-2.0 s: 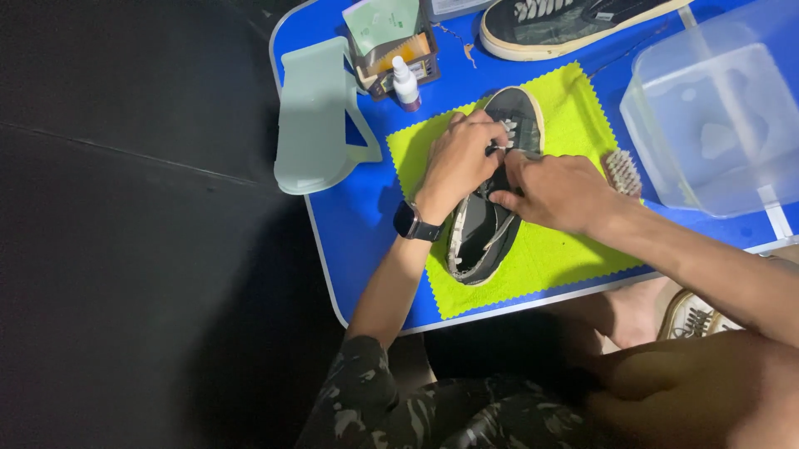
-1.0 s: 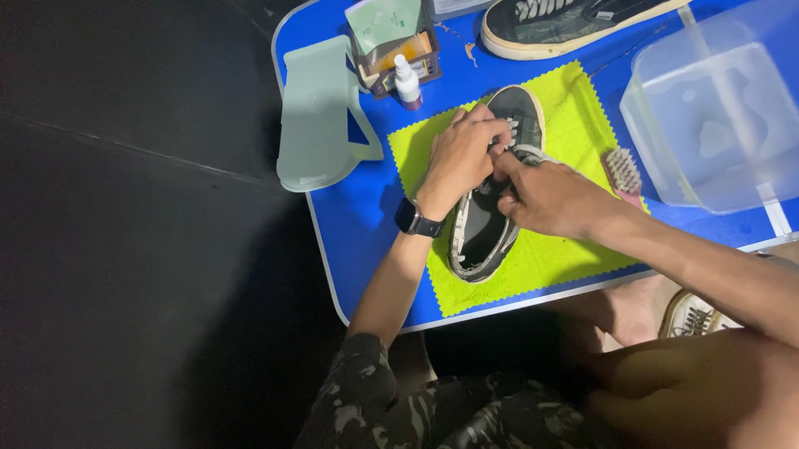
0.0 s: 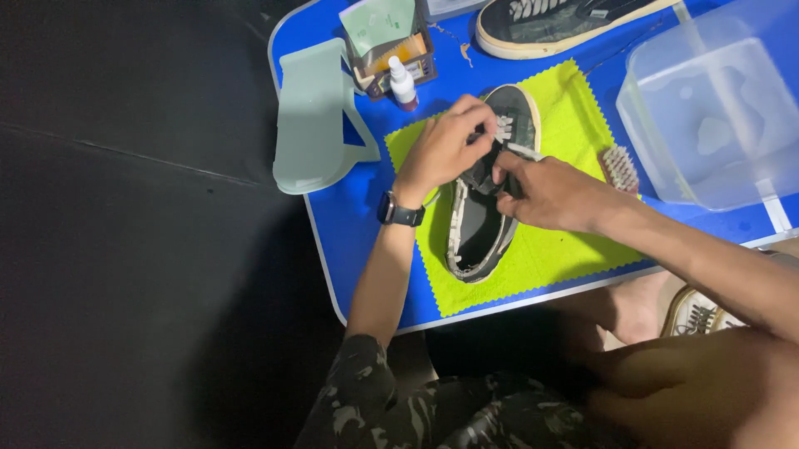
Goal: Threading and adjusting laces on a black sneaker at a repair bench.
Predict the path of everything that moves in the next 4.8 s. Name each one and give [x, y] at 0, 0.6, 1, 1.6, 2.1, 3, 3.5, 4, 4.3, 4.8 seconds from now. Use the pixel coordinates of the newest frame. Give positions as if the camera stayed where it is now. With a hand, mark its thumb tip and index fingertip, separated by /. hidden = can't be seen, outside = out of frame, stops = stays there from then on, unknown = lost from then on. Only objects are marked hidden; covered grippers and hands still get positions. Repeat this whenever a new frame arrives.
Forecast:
left hand: [489, 136]/[492, 136] [494, 150]/[507, 137] [496, 140]/[497, 138] [498, 152]/[500, 138] [493, 141]/[498, 141] [497, 152]/[502, 141] [470, 121]/[473, 117] [501, 143]/[502, 116] [494, 143]/[503, 140] [456, 101]/[460, 107]

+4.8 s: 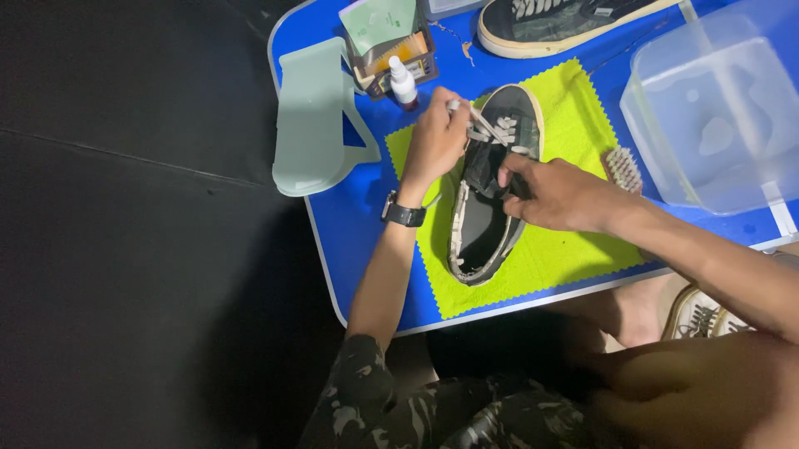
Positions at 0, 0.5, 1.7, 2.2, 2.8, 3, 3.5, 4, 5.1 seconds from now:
white shoelace: [492, 128] [497, 129] [499, 127] [501, 134] [491, 127] [491, 126] [508, 129] [498, 127] [500, 133]
left hand: [458, 101]/[461, 106] [489, 107]/[465, 77] [503, 139]/[506, 121] [498, 145]/[503, 135] [457, 103]/[462, 102] [460, 101]/[463, 96] [503, 144]/[505, 139] [482, 116]/[483, 121] [478, 129]/[470, 143]
right hand: [506, 206]/[503, 193] [507, 207]/[505, 196] [507, 201]/[519, 159] [504, 203]/[523, 129] [507, 206]/[520, 124] [508, 208]/[523, 124] [508, 205]/[521, 126] [506, 204]/[519, 122] [515, 212]/[527, 152]

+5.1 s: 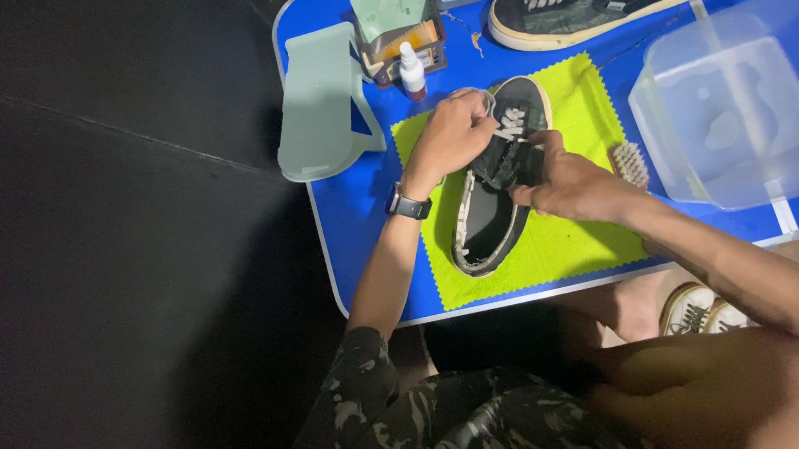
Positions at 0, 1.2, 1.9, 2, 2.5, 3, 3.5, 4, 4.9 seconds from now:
left hand: [486, 120]/[478, 133] [508, 143]/[507, 156] [502, 142]/[517, 143] [502, 142]/[517, 141] [508, 143]/[510, 144] [509, 143]/[506, 149] [510, 140]/[511, 153] [507, 143]/[509, 154] [504, 146]/[503, 133]
right hand: [521, 204]/[534, 144] [517, 194]/[526, 145] [516, 198]/[531, 146] [515, 198]/[531, 144] [519, 198]/[528, 143] [518, 195]/[527, 145] [518, 195]/[526, 153] [515, 193]/[521, 154] [513, 190]/[523, 146]

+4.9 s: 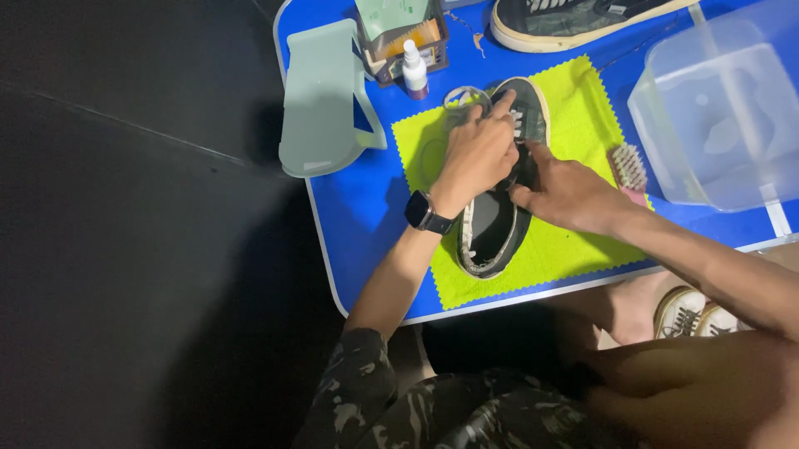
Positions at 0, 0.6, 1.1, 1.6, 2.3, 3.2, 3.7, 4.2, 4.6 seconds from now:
white shoelace: [516, 122] [510, 125] [483, 124] [481, 106] [489, 116] [487, 120] [510, 127] [514, 138] [495, 125]
left hand: [506, 148]/[505, 136] [496, 129]/[489, 139] [487, 160]/[465, 180] [512, 153]/[486, 143] [486, 140]/[486, 142] [486, 130]/[482, 144] stops
right hand: [515, 191]/[525, 149] [508, 197]/[528, 143] [528, 143]/[526, 141] [511, 138]/[510, 137] [520, 137]/[523, 136] [494, 138]/[509, 139] [528, 143]/[521, 154] [537, 157]/[537, 171] [509, 149]/[514, 147]

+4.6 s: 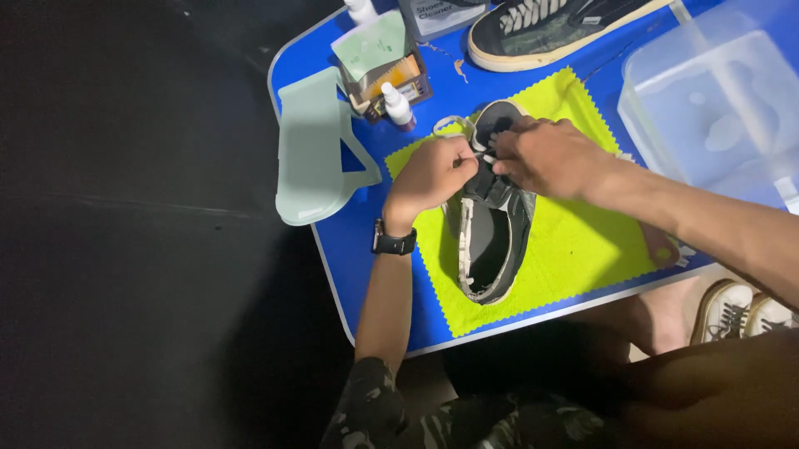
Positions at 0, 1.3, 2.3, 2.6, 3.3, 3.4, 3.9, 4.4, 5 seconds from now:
white shoelace: [482, 148] [499, 157] [504, 163] [508, 167] [492, 147] [493, 146] [508, 152] [492, 145] [491, 147]
left hand: [476, 158]/[467, 169] [473, 158]/[451, 174] [470, 158]/[463, 168] [472, 156]/[454, 175] [471, 158]/[466, 167] [470, 158]/[465, 167] [472, 156]/[449, 175] [487, 154]/[483, 126] [483, 154]/[499, 140]
right hand: [499, 171]/[506, 167] [525, 180]/[538, 194] [568, 204]/[571, 197] [534, 214]/[578, 208] [526, 174]/[514, 173] [533, 170]/[519, 175] [582, 276]/[597, 276] [515, 153]/[516, 153] [515, 146]/[511, 145]

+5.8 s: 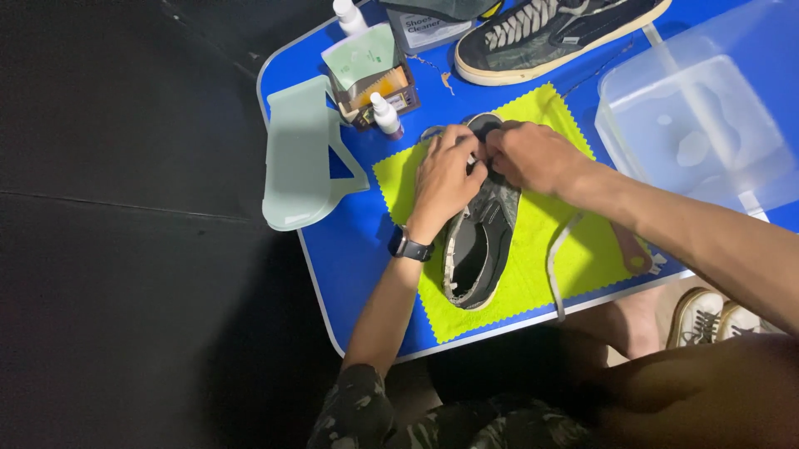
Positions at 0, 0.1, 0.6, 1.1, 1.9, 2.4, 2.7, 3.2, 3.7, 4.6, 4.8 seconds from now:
left hand: [479, 164]/[476, 162] [476, 162]/[474, 160] [471, 157]/[473, 151] [472, 158]/[474, 156] [456, 141]/[461, 139] [449, 139]/[454, 139] [480, 162]/[478, 151] [438, 130]/[441, 129] [461, 147]/[457, 146] [474, 158]/[480, 148] [453, 143]/[451, 133]
right hand: [496, 158]/[496, 158] [496, 157]/[495, 158] [497, 156]/[497, 160] [480, 167]/[499, 168] [504, 154]/[500, 150] [523, 170]/[500, 160] [528, 172]/[488, 161] [526, 186]/[481, 168] [532, 188]/[484, 168] stops

